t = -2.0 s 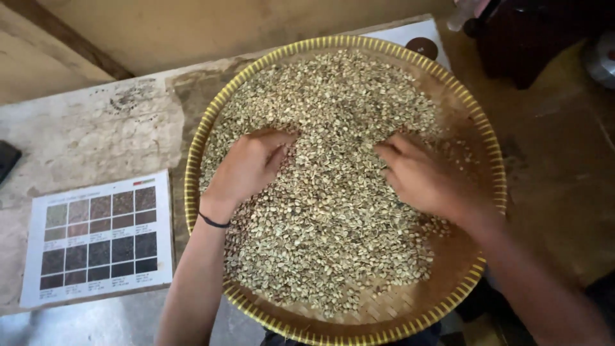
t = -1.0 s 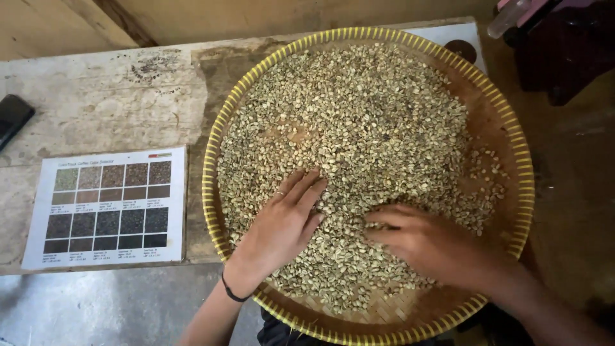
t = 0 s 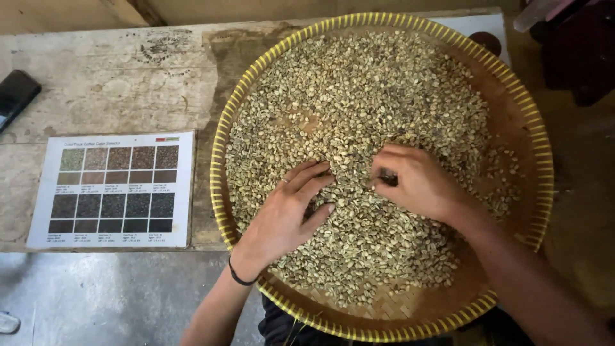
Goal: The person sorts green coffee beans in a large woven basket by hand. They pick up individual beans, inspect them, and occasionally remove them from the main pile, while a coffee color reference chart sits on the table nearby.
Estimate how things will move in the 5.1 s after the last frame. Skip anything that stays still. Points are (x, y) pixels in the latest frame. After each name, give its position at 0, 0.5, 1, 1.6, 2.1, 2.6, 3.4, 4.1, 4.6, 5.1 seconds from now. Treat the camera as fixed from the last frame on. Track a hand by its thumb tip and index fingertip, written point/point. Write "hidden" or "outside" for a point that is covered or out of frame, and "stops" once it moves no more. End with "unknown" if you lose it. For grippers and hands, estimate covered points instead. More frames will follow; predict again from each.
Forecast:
green coffee bean: hidden hidden hidden hidden hidden (380, 145) (371, 151) (373, 160) (374, 169) (369, 160)
left hand: (330, 207)/(336, 179) (342, 161)/(354, 158) (338, 163)/(345, 158) (338, 163)/(343, 159) (337, 154)/(347, 144) (351, 156)/(361, 150) (364, 153)/(366, 153) (375, 166)/(377, 167) (376, 169)/(378, 174) (366, 158)/(367, 168)
right hand: (379, 184)/(379, 181) (367, 168)/(361, 163) (358, 173)/(354, 169) (357, 175)/(354, 171) (379, 162)/(373, 157) (387, 152)/(383, 146) (381, 149)/(376, 148) (378, 164)/(379, 153) (365, 173)/(375, 169) (370, 162)/(372, 160)

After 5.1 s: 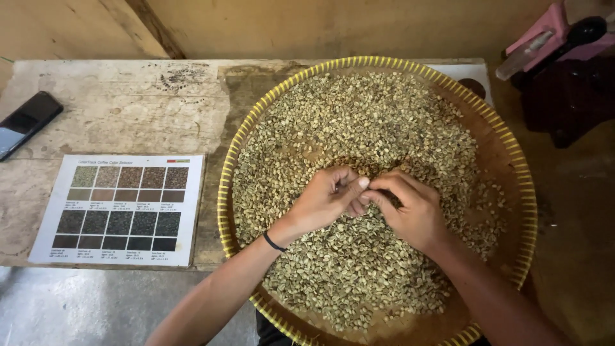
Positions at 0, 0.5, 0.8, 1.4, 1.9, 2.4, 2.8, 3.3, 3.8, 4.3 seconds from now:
green coffee bean: hidden hidden hidden hidden (418, 154) (408, 161) (409, 163) (413, 162) (411, 164) (456, 159)
left hand: (365, 186)/(365, 196) (363, 191)/(370, 187) (345, 180)/(357, 174) (365, 157)/(368, 151) (373, 150)/(375, 147) (406, 160)/(408, 160) (408, 165)/(408, 165) (409, 162)/(413, 163) (409, 159)/(408, 161) (442, 160)/(455, 155)
right hand: (368, 190)/(371, 188) (373, 187)/(371, 186) (385, 181)/(380, 175) (421, 154)/(420, 153) (420, 155)/(419, 153) (417, 163)/(413, 160) (419, 164)/(413, 159) (422, 162)/(417, 158) (417, 166)/(415, 162) (464, 158)/(464, 156)

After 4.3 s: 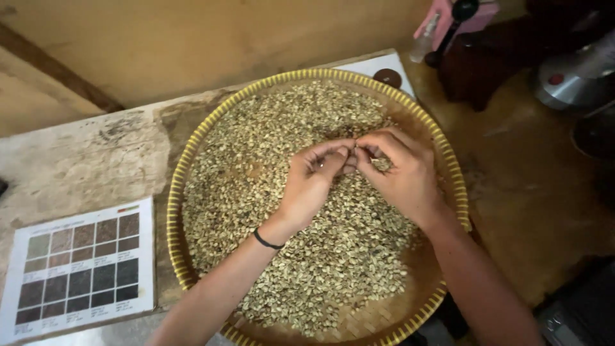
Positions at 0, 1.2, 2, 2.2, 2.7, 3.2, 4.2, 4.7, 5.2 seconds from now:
green coffee bean: (355, 146) (503, 143) hidden hidden hidden hidden hidden hidden hidden
left hand: (344, 150)/(356, 143) (390, 167)/(406, 153) (260, 235)/(264, 201) (255, 231)/(256, 196) (241, 226)/(255, 205) (269, 241)/(272, 232) (251, 164)/(258, 163) (247, 164)/(246, 167) (274, 181)/(275, 178)
right hand: (359, 144)/(357, 142) (508, 146)/(510, 149) (320, 246)/(303, 247) (290, 203)/(267, 188) (314, 157)/(298, 138) (341, 129)/(332, 117) (297, 208)/(297, 207) (306, 185)/(307, 178) (296, 172)/(292, 169)

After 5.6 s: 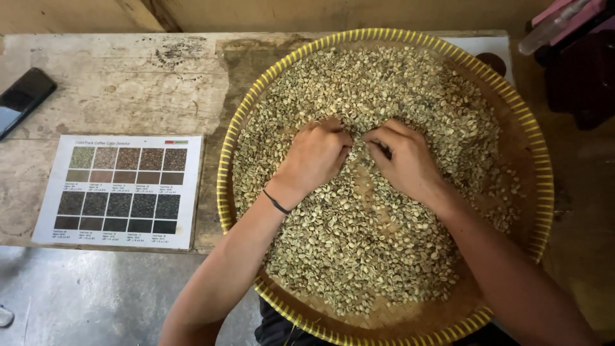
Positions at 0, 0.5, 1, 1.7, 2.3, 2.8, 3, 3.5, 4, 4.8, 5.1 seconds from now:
small bunch of green coffee beans: hidden hidden (344, 132) (349, 137) (345, 137) (345, 145) (346, 149) (338, 149) (315, 134) (333, 147) (314, 136)
left hand: (347, 155)/(346, 154) (338, 133)/(343, 133) (344, 121)/(351, 123) (349, 131)/(352, 127) (342, 129)/(355, 125) (344, 120)/(365, 132) (347, 119)/(368, 133) (343, 120)/(360, 136) (320, 111)/(323, 131) (336, 118)/(349, 142) (320, 107)/(319, 128)
right hand: (370, 146)/(365, 140) (370, 151)/(364, 149) (374, 150)/(370, 147) (371, 159)/(369, 158) (372, 155)/(367, 150) (375, 143)/(370, 138) (366, 148)/(362, 144) (360, 152)/(344, 145) (329, 207)/(325, 203) (366, 151)/(356, 144) (352, 169)/(345, 166)

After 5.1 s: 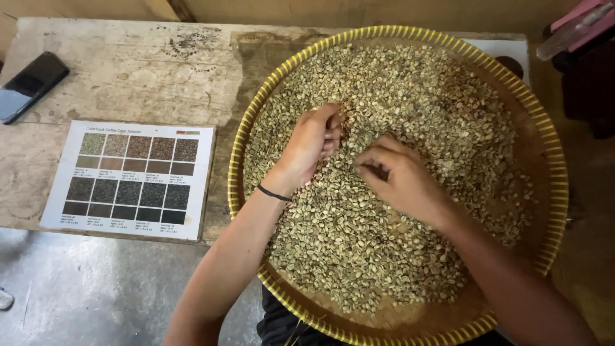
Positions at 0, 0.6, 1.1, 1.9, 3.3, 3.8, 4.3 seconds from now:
small bunch of green coffee beans: (329, 133) (337, 135) (341, 135) (324, 129) (390, 136) (392, 138) (395, 135)
left hand: (336, 104)/(335, 125) (340, 111)/(342, 131) (344, 114)/(353, 131) (327, 98)/(322, 125) (396, 139)/(398, 129) (392, 138)/(395, 129) (393, 135)/(398, 136)
right hand: (365, 168)/(358, 165) (350, 174)/(350, 167) (362, 164)/(361, 162) (354, 167)/(345, 165) (395, 142)/(394, 133) (396, 146)/(391, 135) (401, 136)/(396, 126)

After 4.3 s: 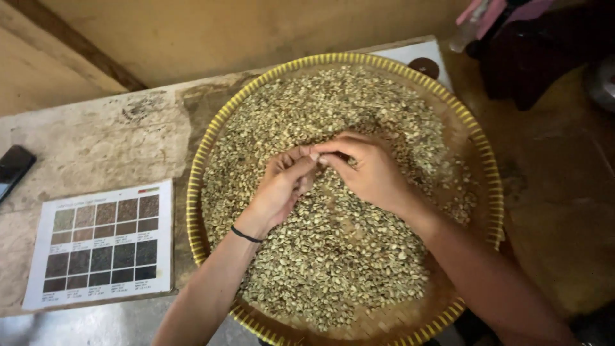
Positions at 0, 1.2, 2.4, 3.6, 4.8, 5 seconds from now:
green coffee bean: hidden hidden (567, 160) (327, 146) (334, 151) (335, 153)
left hand: (315, 155)/(322, 155) (411, 147)/(414, 143) (564, 164)/(571, 151) (326, 151)/(325, 144) (334, 154)/(318, 132) (335, 154)/(332, 147)
right hand: (320, 156)/(312, 148) (386, 109)/(361, 112) outside/(590, 131) (338, 147)/(329, 150) (343, 151)/(341, 150) (342, 154)/(340, 152)

